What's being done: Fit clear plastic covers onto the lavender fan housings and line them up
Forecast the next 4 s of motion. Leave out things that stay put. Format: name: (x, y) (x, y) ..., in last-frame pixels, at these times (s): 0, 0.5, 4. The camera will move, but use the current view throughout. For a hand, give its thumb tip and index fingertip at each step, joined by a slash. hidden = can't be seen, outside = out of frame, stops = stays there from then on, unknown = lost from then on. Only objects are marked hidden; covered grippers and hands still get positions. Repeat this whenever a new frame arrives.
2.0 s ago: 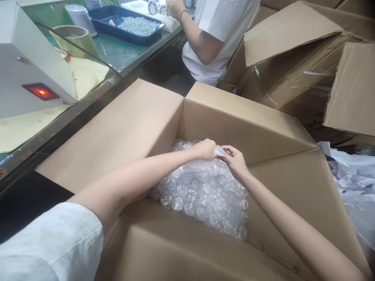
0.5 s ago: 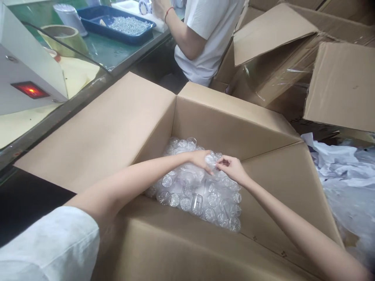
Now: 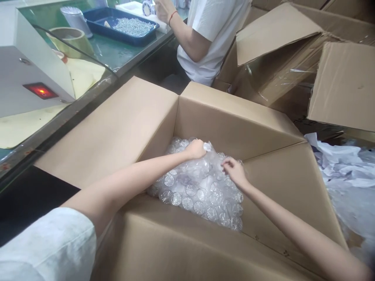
bunch of clear plastic wrapping: (206, 160) (202, 158) (200, 147)
left hand: (211, 152)/(206, 152) (201, 153)/(199, 148) (198, 131)/(200, 130)

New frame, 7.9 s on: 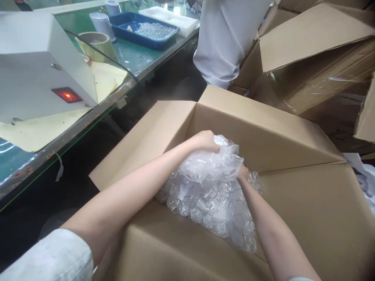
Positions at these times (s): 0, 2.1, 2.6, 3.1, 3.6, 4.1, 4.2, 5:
bunch of clear plastic wrapping: (211, 164) (226, 180) (234, 157) (232, 168) (222, 181) (225, 180) (226, 183) (223, 183)
left hand: (220, 152)/(214, 149) (234, 167)/(230, 166) (236, 143)/(229, 144) (237, 157)/(232, 156) (230, 168)/(228, 167) (231, 167)/(231, 165) (231, 172)/(233, 165) (232, 171)/(233, 168)

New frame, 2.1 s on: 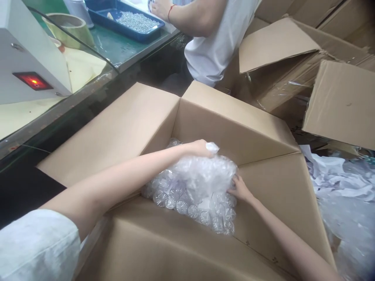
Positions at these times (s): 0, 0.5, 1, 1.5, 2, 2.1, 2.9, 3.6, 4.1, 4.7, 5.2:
bunch of clear plastic wrapping: (206, 170) (211, 148) (211, 159) (202, 172) (206, 170) (207, 173) (204, 174) (204, 167) (203, 177) (202, 173) (216, 141)
left hand: (213, 158)/(209, 158) (214, 136)/(207, 136) (215, 149)/(211, 148) (210, 159)/(209, 159) (210, 159)/(211, 157) (211, 163)/(213, 157) (212, 162)/(213, 160) (211, 152)/(207, 151) (210, 167)/(212, 161) (211, 161)/(211, 158) (211, 122)/(216, 128)

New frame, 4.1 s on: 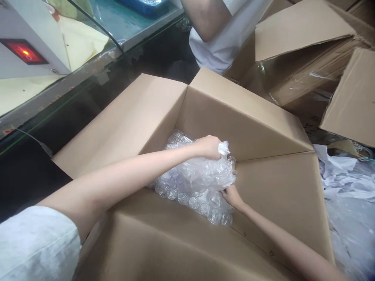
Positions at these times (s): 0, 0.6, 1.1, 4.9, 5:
bunch of clear plastic wrapping: (208, 170) (208, 166) (227, 133) hidden outside
heap of white paper and plastic scraps: (349, 191) (349, 191) (349, 191) hidden outside
left hand: (217, 160)/(218, 155) (218, 155)/(218, 152) (224, 112)/(228, 119) outside/(270, 267) outside/(270, 267)
right hand: (214, 185)/(216, 185) (226, 206)/(224, 197) (225, 195)/(227, 196) unknown

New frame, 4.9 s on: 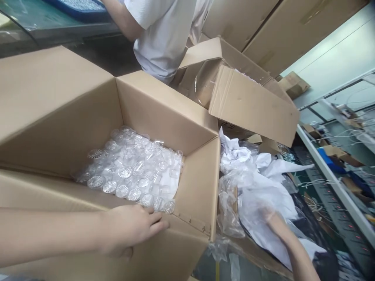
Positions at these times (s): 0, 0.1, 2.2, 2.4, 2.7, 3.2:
heap of white paper and plastic scraps: hidden (259, 190) hidden hidden hidden (267, 197)

